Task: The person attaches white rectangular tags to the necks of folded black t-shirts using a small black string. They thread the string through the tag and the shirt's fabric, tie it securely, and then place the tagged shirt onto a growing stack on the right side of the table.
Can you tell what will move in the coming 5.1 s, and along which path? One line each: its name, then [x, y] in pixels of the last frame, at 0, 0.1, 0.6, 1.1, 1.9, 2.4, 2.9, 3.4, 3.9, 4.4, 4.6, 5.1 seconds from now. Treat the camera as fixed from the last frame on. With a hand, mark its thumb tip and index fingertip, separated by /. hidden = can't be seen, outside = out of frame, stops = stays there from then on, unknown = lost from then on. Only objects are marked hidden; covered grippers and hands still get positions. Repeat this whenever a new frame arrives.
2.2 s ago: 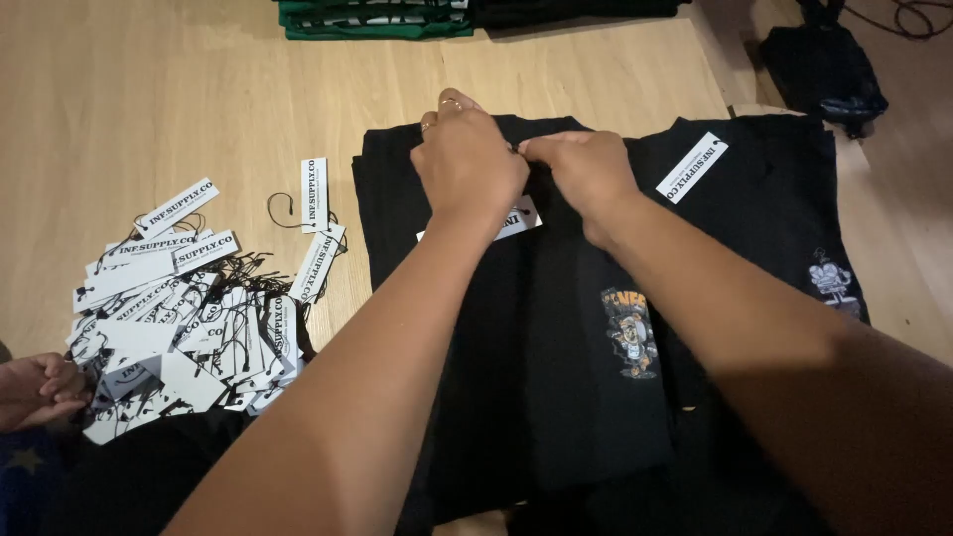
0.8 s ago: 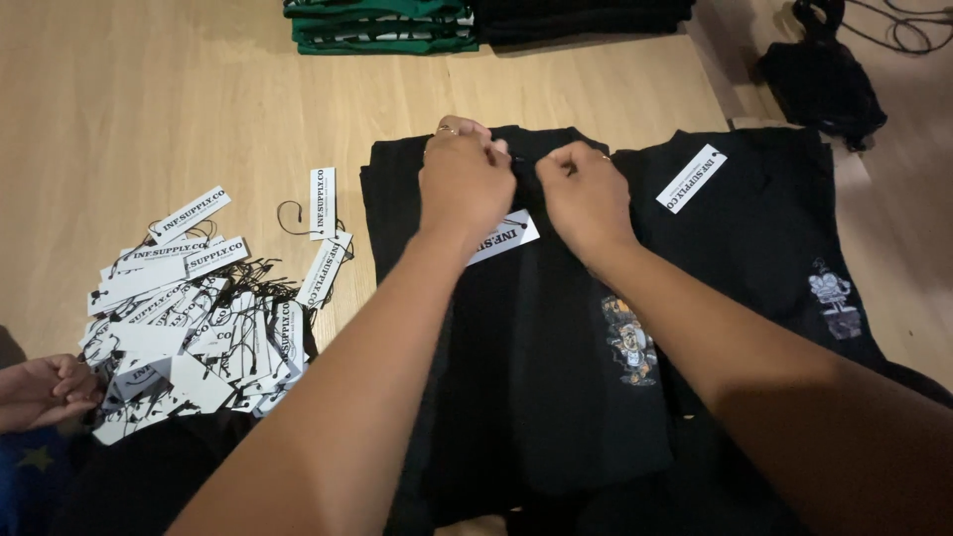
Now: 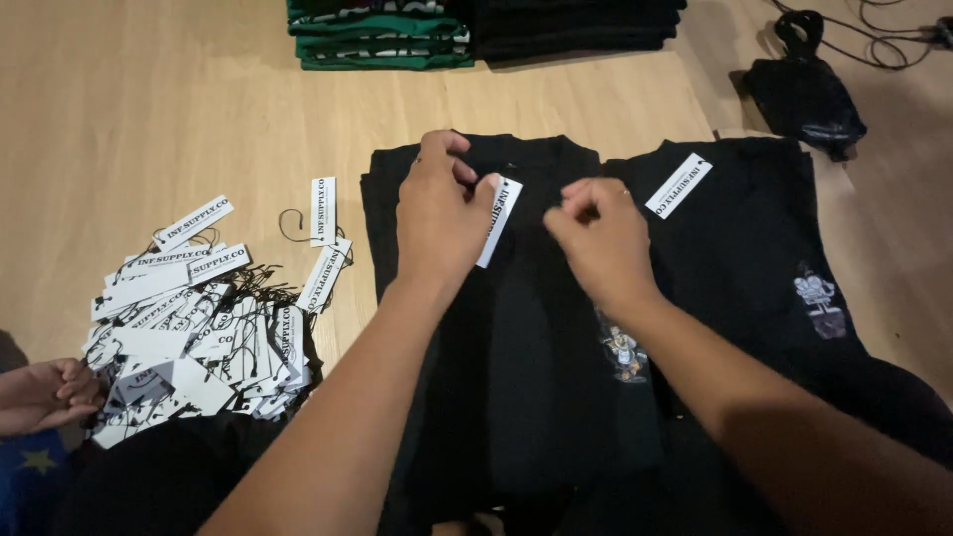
white tag with black string: [497, 222] [502, 215] [511, 220] [513, 219] [516, 213] [515, 212] [514, 213] [518, 209] [517, 207] [513, 202] stops
left hand: [488, 179]/[464, 150] [475, 179]/[460, 152] [489, 180]/[483, 176] [490, 185]/[489, 178] [485, 186]/[489, 170] [488, 193]/[475, 157] [531, 208]/[486, 177] [530, 206]/[497, 195] [536, 195]/[507, 193] [525, 183]/[505, 192] [524, 179]/[508, 197] [523, 181]/[506, 203]
right hand: [556, 214]/[561, 218] [562, 226]/[575, 251] [532, 184]/[533, 182] [533, 178]/[534, 181] [561, 185]/[558, 183] [535, 194]/[535, 192] [563, 240]/[562, 245] [535, 185]/[533, 166] [525, 186]/[520, 165] [535, 183]/[527, 198] [512, 217]/[506, 214] [528, 196]/[525, 208]

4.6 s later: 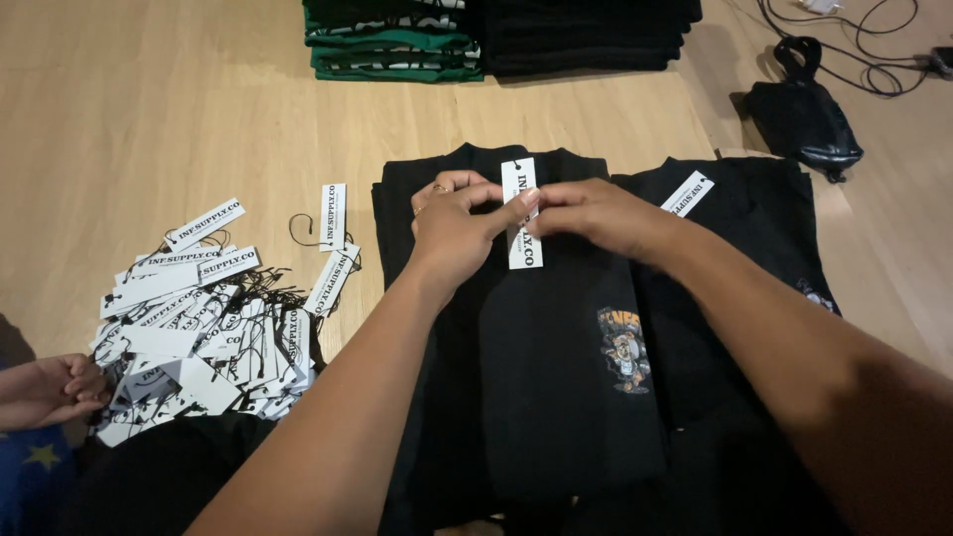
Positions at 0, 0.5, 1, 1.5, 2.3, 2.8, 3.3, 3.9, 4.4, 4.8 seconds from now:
left hand: [534, 193]/[517, 209] [534, 194]/[516, 216] [535, 192]/[518, 213] [536, 204]/[496, 195] [509, 209]/[492, 167] [506, 222]/[474, 175] [485, 224]/[453, 186] [422, 226]/[394, 217] [424, 220]/[396, 227] [419, 209]/[395, 220]
right hand: [520, 229]/[514, 226] [536, 209]/[533, 221] [529, 201]/[524, 211] [540, 209]/[558, 236] [539, 202]/[544, 160] [536, 207]/[532, 170] [546, 221]/[548, 186] [597, 217]/[617, 216] [586, 193]/[612, 203] [593, 185]/[614, 186]

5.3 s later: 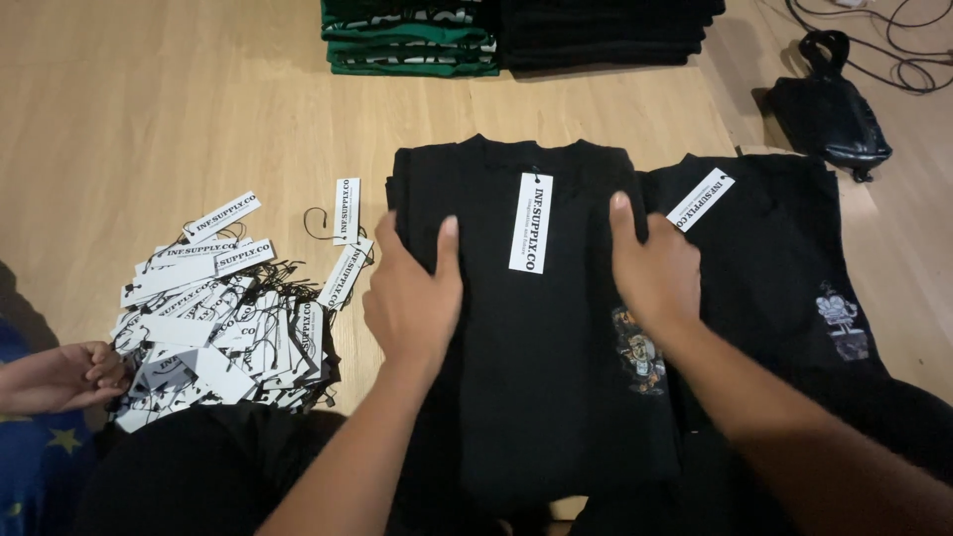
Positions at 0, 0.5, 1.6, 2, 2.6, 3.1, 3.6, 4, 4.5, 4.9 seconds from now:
black t-shirt with orange cartoon print: [542, 328] [599, 303] [778, 306] [789, 297] [790, 282] stops
white tag with black string: [530, 223] [592, 196] [773, 221] [782, 207] stops
left hand: [449, 220]/[394, 216] [504, 204]/[505, 172] [690, 235]/[685, 194] [694, 234]/[681, 191] [738, 269]/[734, 209] [724, 322]/[700, 268] [540, 264]/[524, 208] [516, 267]/[496, 210] [528, 274]/[510, 216] [521, 279]/[509, 222]
right hand: [615, 196]/[636, 228] [691, 187]/[706, 188] [874, 205]/[858, 245] [868, 231]/[872, 227] [845, 240]/[870, 199] [758, 278]/[767, 227] [576, 272]/[561, 226] [529, 287]/[509, 234] [548, 287]/[529, 234] [539, 290]/[524, 234]

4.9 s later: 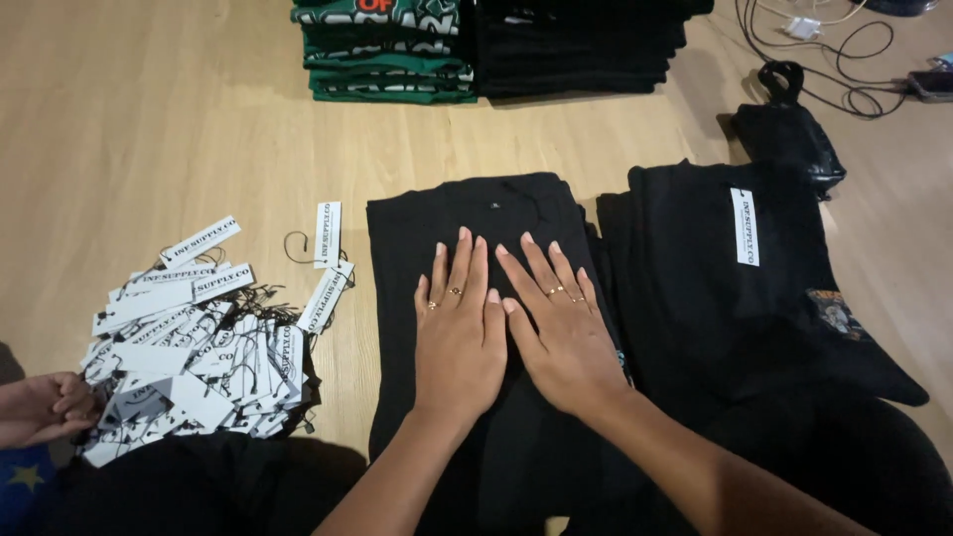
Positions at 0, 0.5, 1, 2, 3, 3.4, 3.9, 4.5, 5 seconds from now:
white tag with black string: [328, 235] [328, 235] [328, 235] [328, 235] hidden hidden hidden [408, 381] [412, 388]
left hand: [493, 298]/[482, 243] [496, 282]/[487, 233] [426, 295]/[442, 265] [312, 294]/[315, 284] [420, 201]/[425, 208] [516, 251]/[507, 255] [512, 253]/[506, 260] [497, 250]/[499, 261] [480, 257]/[484, 236]
right hand: [512, 309]/[497, 255] [506, 273]/[491, 225] [481, 294]/[477, 252] [476, 293]/[477, 249] [482, 294]/[489, 236] [517, 296]/[506, 237] [513, 301]/[515, 235] [508, 298]/[528, 226] [507, 283]/[502, 271]

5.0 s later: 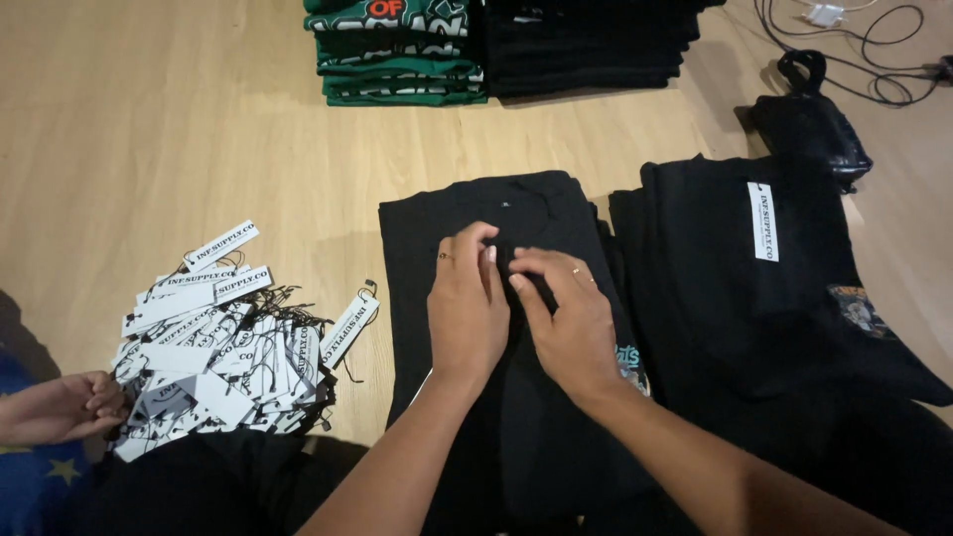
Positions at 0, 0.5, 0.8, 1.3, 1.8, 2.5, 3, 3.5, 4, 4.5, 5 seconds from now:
white tag with black string: [423, 386] [416, 384] [439, 389] [478, 396] [514, 403] [515, 380] stops
left hand: [488, 255]/[493, 235] [508, 266]/[506, 248] [542, 249]/[529, 212] [503, 243]/[502, 218] [460, 249]/[455, 229] [539, 224]/[528, 212] [490, 210]/[492, 213] [493, 208]/[492, 205] [489, 211]/[487, 207] [490, 211]/[495, 208] [494, 214]/[496, 218]
right hand: [516, 280]/[511, 269] [521, 243]/[534, 226] [537, 212]/[561, 204] [534, 206]/[542, 216] [600, 212]/[599, 208] [531, 205]/[542, 195] [527, 211]/[524, 206] [525, 226]/[514, 209] stops

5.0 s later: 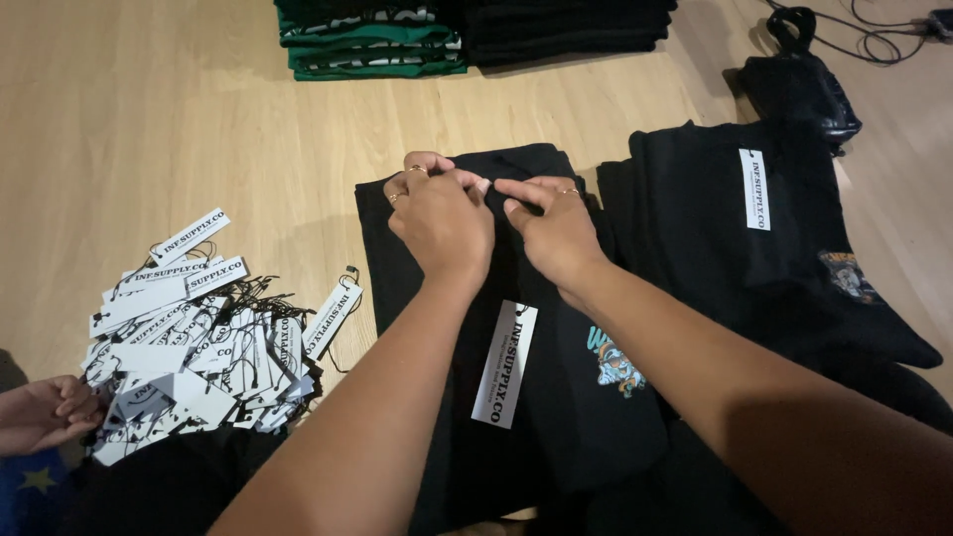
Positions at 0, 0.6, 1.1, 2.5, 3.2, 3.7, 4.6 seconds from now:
left hand: [478, 191]/[480, 196] [473, 181]/[479, 191] [473, 182]/[473, 186] [489, 173]/[481, 184] [483, 183]/[486, 186] [483, 181]/[484, 174] [478, 183]/[480, 188]
right hand: [515, 203]/[500, 186] [509, 204]/[504, 178] [513, 201]/[501, 183] [515, 200]/[501, 180] [513, 201]/[501, 180] [513, 200]/[501, 176] [500, 186]/[501, 188]

